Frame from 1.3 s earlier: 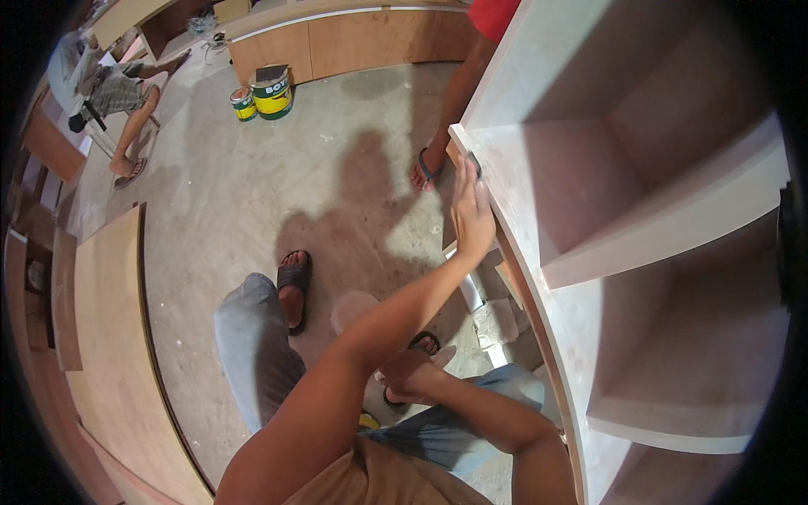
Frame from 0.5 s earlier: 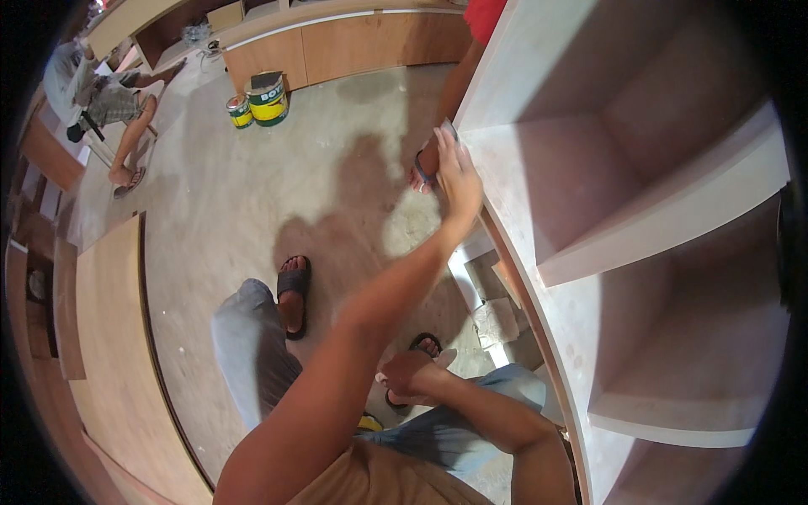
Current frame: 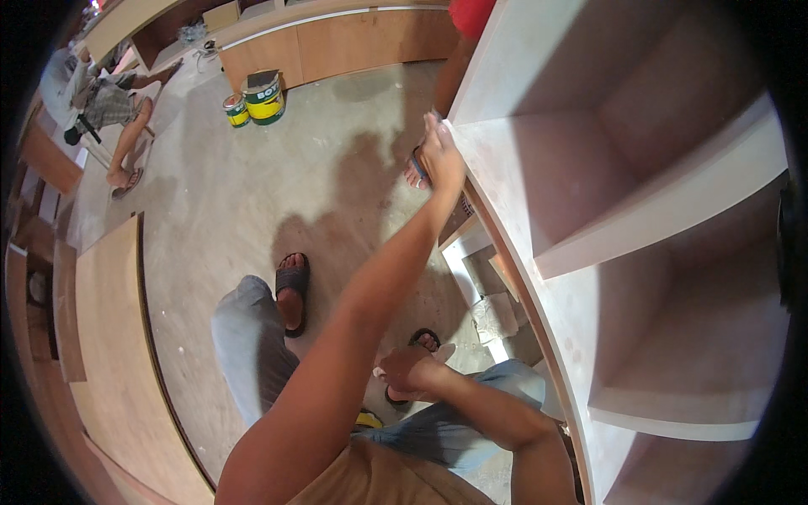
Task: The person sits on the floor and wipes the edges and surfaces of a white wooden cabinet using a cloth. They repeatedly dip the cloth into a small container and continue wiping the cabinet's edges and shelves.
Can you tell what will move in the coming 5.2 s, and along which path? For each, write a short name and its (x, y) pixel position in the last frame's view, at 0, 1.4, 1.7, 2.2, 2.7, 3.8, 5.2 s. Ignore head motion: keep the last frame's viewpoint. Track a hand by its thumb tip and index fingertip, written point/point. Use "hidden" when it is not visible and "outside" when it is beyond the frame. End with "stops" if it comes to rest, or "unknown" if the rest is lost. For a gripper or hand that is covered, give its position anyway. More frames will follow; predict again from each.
small gray sandpaper piece: (437, 119) (475, 177) (469, 170) (366, 260) (366, 316) (354, 313) hidden
crumpled white cloth: (439, 356) hidden (442, 362) (442, 359) (439, 374) (437, 373) (453, 416)
left hand: (445, 135)/(429, 121) (484, 197)/(468, 171) (474, 176)/(459, 156) (354, 253)/(357, 256) (363, 323)/(359, 315) (356, 316)/(349, 312) (370, 313)/(367, 309)
right hand: (390, 382)/(387, 373) (391, 379)/(386, 368) (399, 382)/(392, 376) (394, 383)/(394, 372) (386, 392)/(383, 382) (383, 387)/(383, 381) (427, 403)/(429, 383)

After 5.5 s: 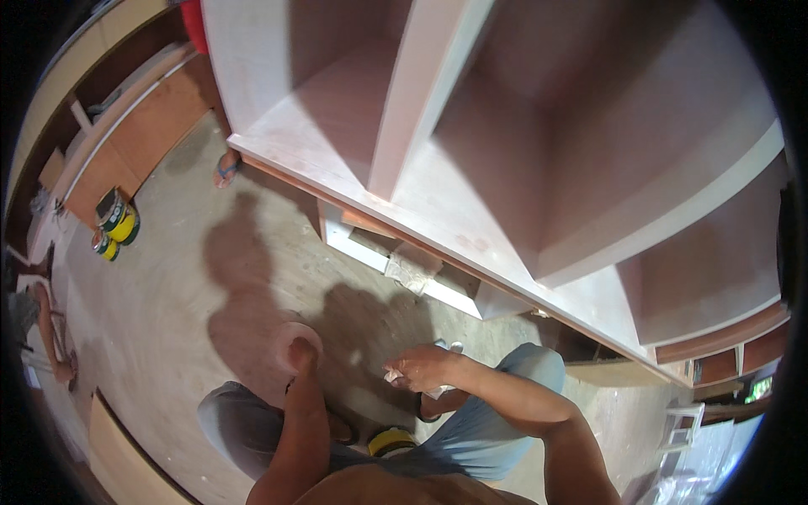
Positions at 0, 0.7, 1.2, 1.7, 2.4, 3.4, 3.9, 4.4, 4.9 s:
small gray sandpaper piece: hidden hidden (293, 333) (303, 332) (302, 322) (370, 212) (428, 239) (398, 209) (333, 186)
crumpled white cloth: (427, 383) (436, 378) (422, 352) (405, 399) (437, 373) (498, 342) (518, 337) (531, 345) (517, 355)
left hand: (308, 343)/(301, 343) (305, 336)/(293, 329) (296, 331)/(291, 333) (309, 328)/(306, 327) (300, 323)/(288, 312) (383, 218)/(353, 205) (453, 247)/(417, 229) (423, 219)/(384, 201) (354, 191)/(319, 184)
right hand: (397, 384)/(391, 371) (417, 379)/(414, 367) (380, 392)/(372, 381) (410, 404)/(400, 393) (411, 378)/(404, 367) (483, 341)/(467, 318) (503, 333)/(487, 319) (521, 339)/(501, 323) (505, 352)/(483, 342)

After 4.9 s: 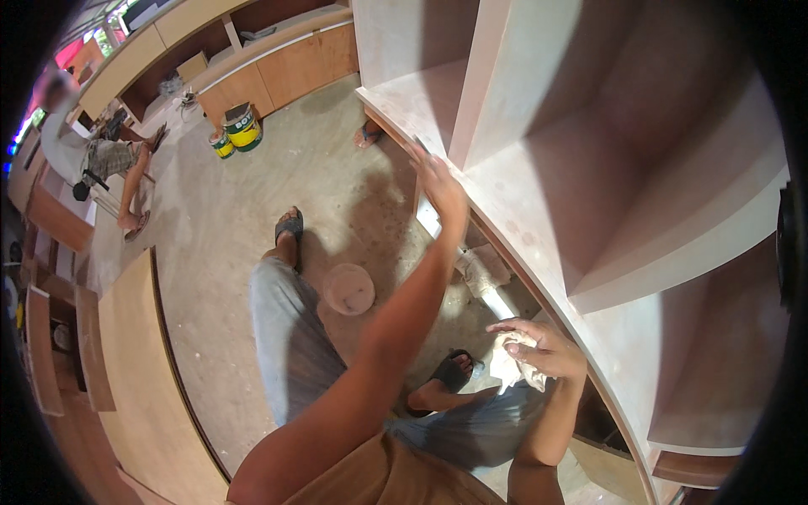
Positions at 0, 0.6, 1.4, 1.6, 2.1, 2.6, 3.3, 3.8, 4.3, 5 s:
small gray sandpaper piece: (420, 149) (430, 154) (397, 134) (436, 154) (393, 125) (443, 162) (412, 137) (422, 137) (398, 126) (441, 155)
crumpled white cloth: (515, 361) (499, 353) (491, 356) (487, 349) (481, 347) (477, 338) (478, 339) (475, 335) (488, 341) (503, 370)
left hand: (435, 156)/(411, 145) (443, 163)/(422, 145) (424, 154)/(404, 140) (445, 165)/(424, 147) (409, 129)/(398, 121) (447, 165)/(428, 146) (427, 149)/(407, 135) (430, 145)/(411, 130) (412, 137)/(393, 125) (452, 171)/(431, 149)
right hand: (505, 351)/(491, 333) (481, 340)/(473, 323) (475, 344)/(467, 330) (472, 336)/(465, 321) (462, 335)/(456, 319) (460, 329)/(458, 316) (460, 328)/(459, 314) (458, 325)/(460, 312) (471, 328)/(468, 315) (490, 367)/(469, 342)

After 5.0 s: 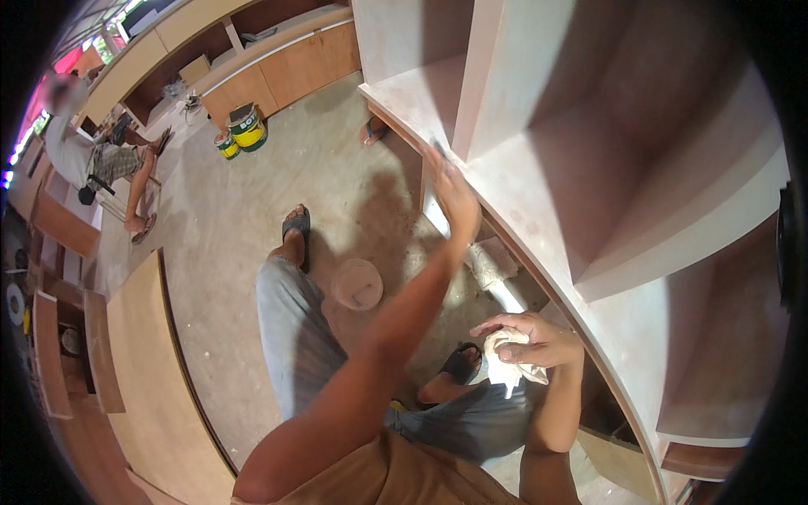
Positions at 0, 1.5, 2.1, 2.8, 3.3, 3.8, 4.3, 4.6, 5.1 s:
small gray sandpaper piece: (439, 150) (453, 179) (503, 223) (514, 229) (439, 161) (459, 181) (414, 143) (464, 181) (404, 114)
crumpled white cloth: (509, 360) (515, 362) (495, 350) (505, 348) (500, 349) (492, 342) (480, 340) (481, 328) (476, 323)
left hand: (450, 165)/(429, 145) (497, 229)/(473, 202) (510, 234)/(486, 206) (512, 255)/(521, 227) (443, 184)/(437, 152) (466, 182)/(443, 167) (426, 147)/(411, 139) (479, 193)/(455, 173) (414, 124)/(396, 111)
right hand: (495, 357)/(474, 333) (507, 363)/(474, 334) (482, 351)/(457, 326) (496, 346)/(469, 318) (489, 345)/(465, 322) (479, 342)/(461, 316) (464, 337)/(448, 315) (468, 324)/(452, 299) (465, 323)/(446, 298)

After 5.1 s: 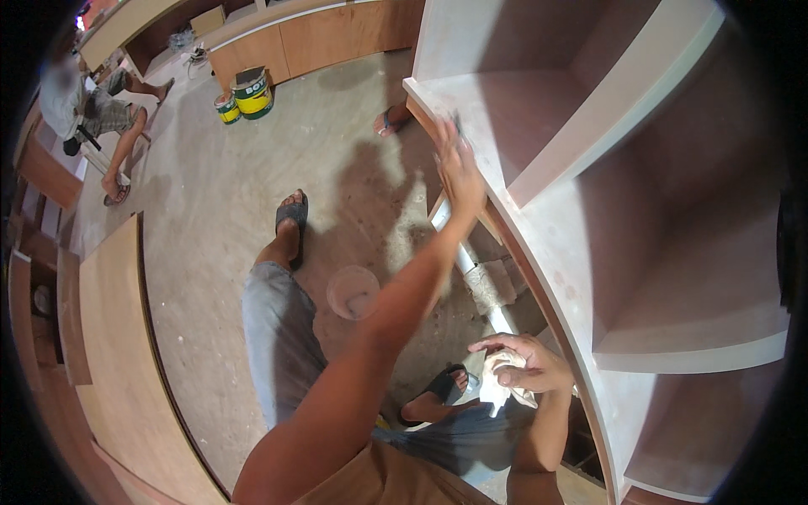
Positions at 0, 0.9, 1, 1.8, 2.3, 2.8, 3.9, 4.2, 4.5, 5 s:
small gray sandpaper piece: (456, 126) (402, 76) (428, 104) (419, 87) (398, 83) (416, 96) (418, 106) (416, 91) (427, 94) (357, 71)
crumpled white cloth: (502, 381) (492, 369) (492, 366) (489, 369) (486, 375) (487, 369) (499, 375) (494, 372) stops
left hand: (466, 141)/(446, 119) (412, 90)/(398, 78) (436, 116)/(420, 99) (428, 101)/(417, 86) (406, 92)/(393, 85) (425, 106)/(410, 94) (436, 127)/(418, 114) (420, 99)/(409, 89) (429, 102)/(412, 90) (369, 74)/(361, 72)
right hand: (492, 380)/(474, 349) (482, 372)/(466, 344) (479, 367)/(463, 342) (478, 371)/(463, 344) (473, 376)/(459, 347) (473, 369)/(461, 346) (484, 369)/(472, 342) (480, 369)/(470, 343) (478, 363)/(467, 338) (476, 363)/(466, 338)

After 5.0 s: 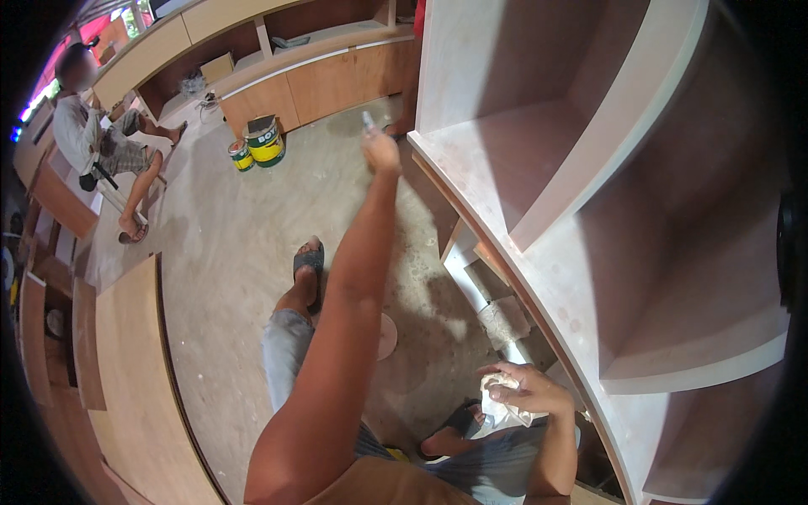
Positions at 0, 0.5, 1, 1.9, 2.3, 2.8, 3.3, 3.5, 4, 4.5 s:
small gray sandpaper piece: (369, 122) (422, 142) (434, 147) (479, 211) (476, 204) (428, 141) (412, 130) (509, 246) (525, 268) (495, 232)
crumpled white cloth: (504, 400) (500, 398) (498, 396) (503, 397) (498, 394) (501, 396) (502, 395) (513, 395) (547, 405) (558, 417)
left hand: (380, 126)/(372, 124) (432, 147)/(417, 138) (439, 155)/(428, 145) (488, 230)/(471, 204) (486, 221)/(468, 198) (430, 149)/(419, 137) (423, 141)/(412, 131) (516, 270)/(503, 240) (529, 290)/(514, 259) (513, 257)/(493, 231)
right hand: (489, 396)/(480, 373) (489, 393)/(483, 373) (485, 393)/(478, 373) (489, 391)/(483, 372) (483, 390)/(478, 370) (485, 394)/(481, 373) (487, 393)/(482, 371) (497, 392)/(488, 370) (546, 401)/(527, 373) (558, 412)/(542, 380)

